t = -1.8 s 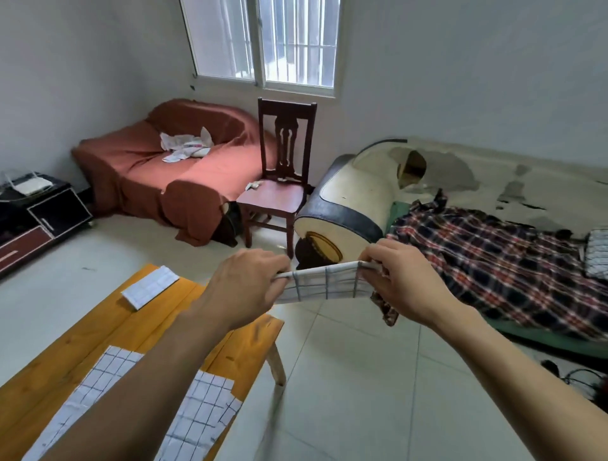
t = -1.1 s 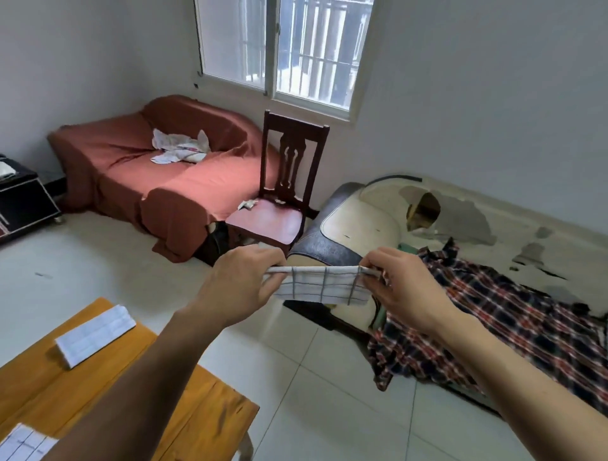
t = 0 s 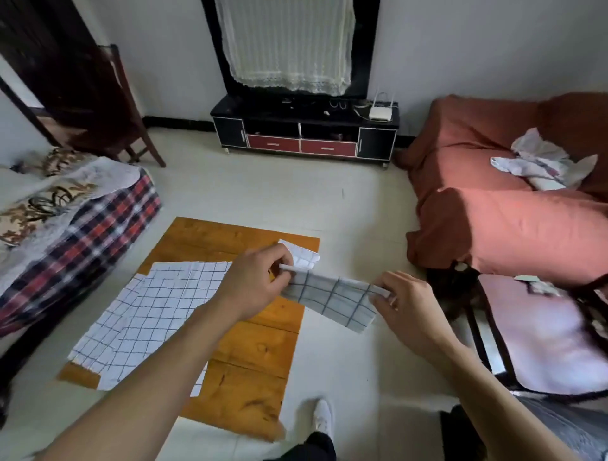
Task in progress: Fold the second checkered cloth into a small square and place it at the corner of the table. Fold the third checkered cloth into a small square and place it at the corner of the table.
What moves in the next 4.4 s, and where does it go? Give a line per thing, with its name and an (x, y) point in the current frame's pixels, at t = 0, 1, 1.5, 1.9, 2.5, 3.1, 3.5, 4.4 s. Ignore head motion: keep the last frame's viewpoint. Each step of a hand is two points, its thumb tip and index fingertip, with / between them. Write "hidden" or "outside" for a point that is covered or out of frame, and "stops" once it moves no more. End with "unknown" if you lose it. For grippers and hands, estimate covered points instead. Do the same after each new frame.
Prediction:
small folded white checkered cloth: (332, 298) (282, 253) (285, 282) (283, 290) stops
left hand: (289, 271)/(291, 271) (253, 248)/(251, 247) (258, 276)/(259, 279) (258, 283)/(252, 278) (234, 250)/(226, 247) (209, 216)/(193, 210) (230, 233)/(217, 229) outside
right hand: (375, 297)/(378, 297) (305, 241)/(306, 241) (301, 270)/(300, 268) (297, 281)/(296, 273) (269, 239)/(268, 233) (254, 196)/(253, 184) (279, 194)/(274, 179) (133, 396)/(123, 361)

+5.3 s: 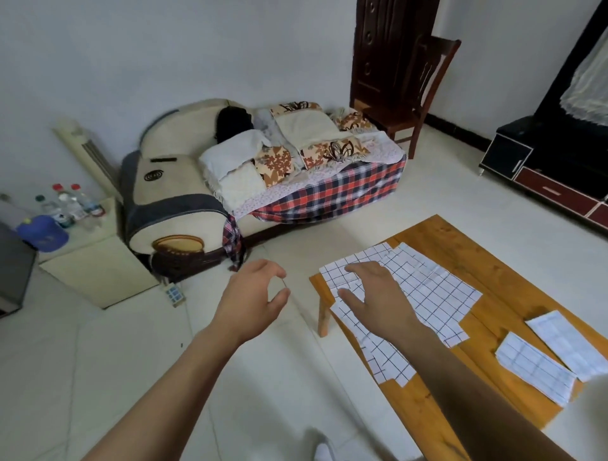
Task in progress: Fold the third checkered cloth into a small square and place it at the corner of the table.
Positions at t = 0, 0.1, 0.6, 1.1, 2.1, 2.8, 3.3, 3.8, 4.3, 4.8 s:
white checkered cloth: (418, 298) (418, 298) (418, 298) (418, 298) (418, 298) (393, 302) (391, 298) (386, 280) (382, 274) (398, 275)
left hand: (287, 289)/(285, 276) (283, 259)/(280, 247) (329, 211)/(332, 203) (349, 203)/(355, 198) (332, 313)/(344, 304) (337, 307)/(338, 306) (342, 295)/(342, 295) (339, 270)/(342, 266) (349, 253)/(348, 254) (387, 241)/(385, 239)
right hand: (341, 288)/(346, 265) (333, 266)/(338, 246) (371, 234)/(386, 222) (377, 241)/(397, 237) (348, 327)/(365, 321) (348, 329)/(360, 324) (343, 326)/(358, 319) (368, 314)/(366, 310) (385, 303)/(382, 300) (427, 294)/(425, 292)

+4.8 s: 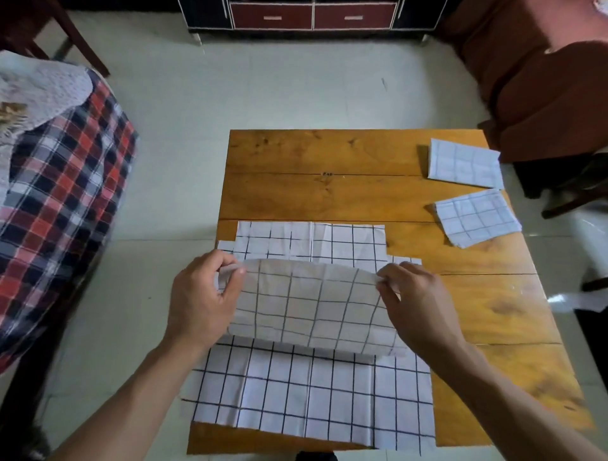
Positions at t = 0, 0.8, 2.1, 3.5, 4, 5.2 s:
white checkered cloth: (312, 295) (309, 275) stops
left hand: (240, 270)/(236, 273) (252, 227)/(251, 228) (254, 232)/(247, 223) (263, 259)/(257, 244) (292, 306)/(290, 284) (336, 325)/(323, 297)
right hand: (384, 285)/(380, 286) (361, 235)/(358, 236) (339, 243)/(342, 225) (347, 281)/(353, 252) (339, 322)/(335, 287) (336, 324)/(328, 281)

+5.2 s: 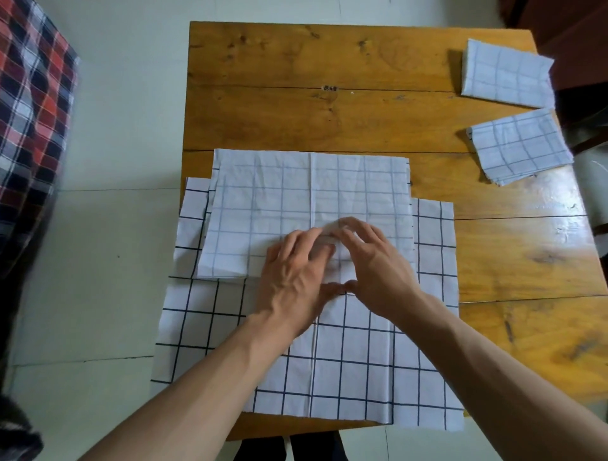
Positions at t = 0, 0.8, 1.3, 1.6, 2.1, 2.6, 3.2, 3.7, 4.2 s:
left hand: (348, 284)/(330, 249) (223, 279)/(192, 234) (203, 276)/(184, 230) (201, 278)/(191, 234) (272, 269)/(270, 234) (211, 280)/(219, 242) (188, 280)/(205, 244) (204, 283)/(220, 250) (198, 303)/(236, 261)
right hand: (347, 282)/(336, 229) (295, 279)/(298, 217) (295, 281)/(297, 218) (280, 279)/(297, 221) (280, 279)/(299, 221) (292, 285)/(305, 221) (340, 290)/(351, 226) (330, 284)/(331, 232) (312, 290)/(315, 242)

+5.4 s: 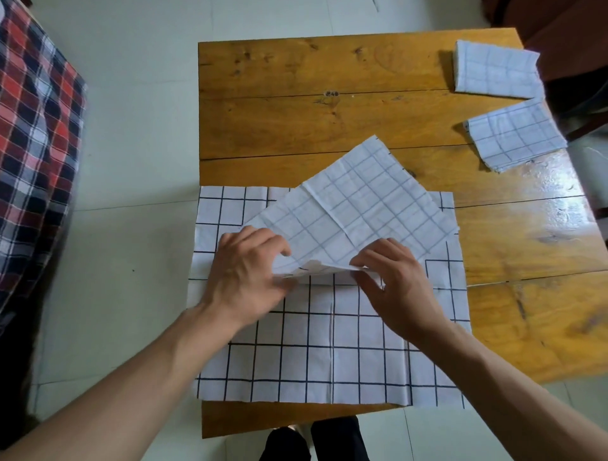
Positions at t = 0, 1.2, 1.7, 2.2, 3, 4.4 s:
white checkered cloth: (347, 214) (332, 241) (329, 230) (329, 233) (326, 192) (325, 193)
left hand: (298, 282)/(286, 260) (265, 312)/(285, 302) (292, 297)/(281, 277) (274, 252)/(277, 248) (272, 217)/(251, 193) (289, 219)/(294, 215)
right hand: (353, 270)/(355, 269) (406, 275)/(386, 249) (389, 257)/(376, 240) (400, 254)/(380, 239) (391, 213)/(396, 224) (357, 231)/(356, 185)

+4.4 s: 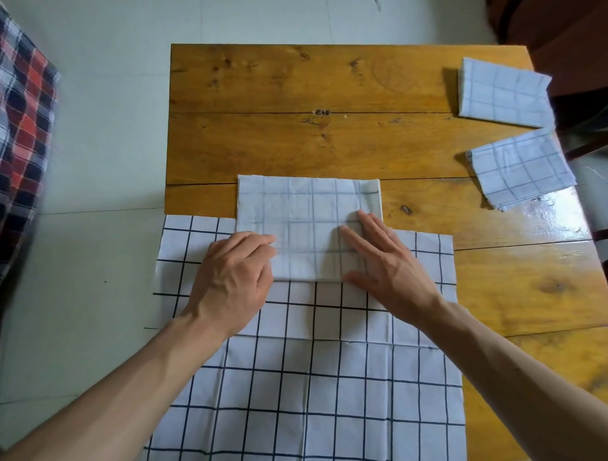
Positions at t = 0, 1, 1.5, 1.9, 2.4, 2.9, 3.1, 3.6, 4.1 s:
left hand: (265, 262)/(272, 255) (283, 279)/(279, 236) (251, 276)/(255, 237) (235, 268)/(251, 231) (321, 262)/(314, 238) (333, 280)/(321, 240) (316, 281)/(310, 241) (271, 279)/(278, 244) (254, 293)/(265, 244)
right hand: (344, 275)/(344, 223) (343, 275)/(351, 208) (345, 277)/(351, 208) (344, 277)/(352, 208) (344, 275)/(351, 208) (344, 274)/(352, 207) (346, 278)/(352, 208) (354, 284)/(367, 192) (327, 273)/(348, 197)

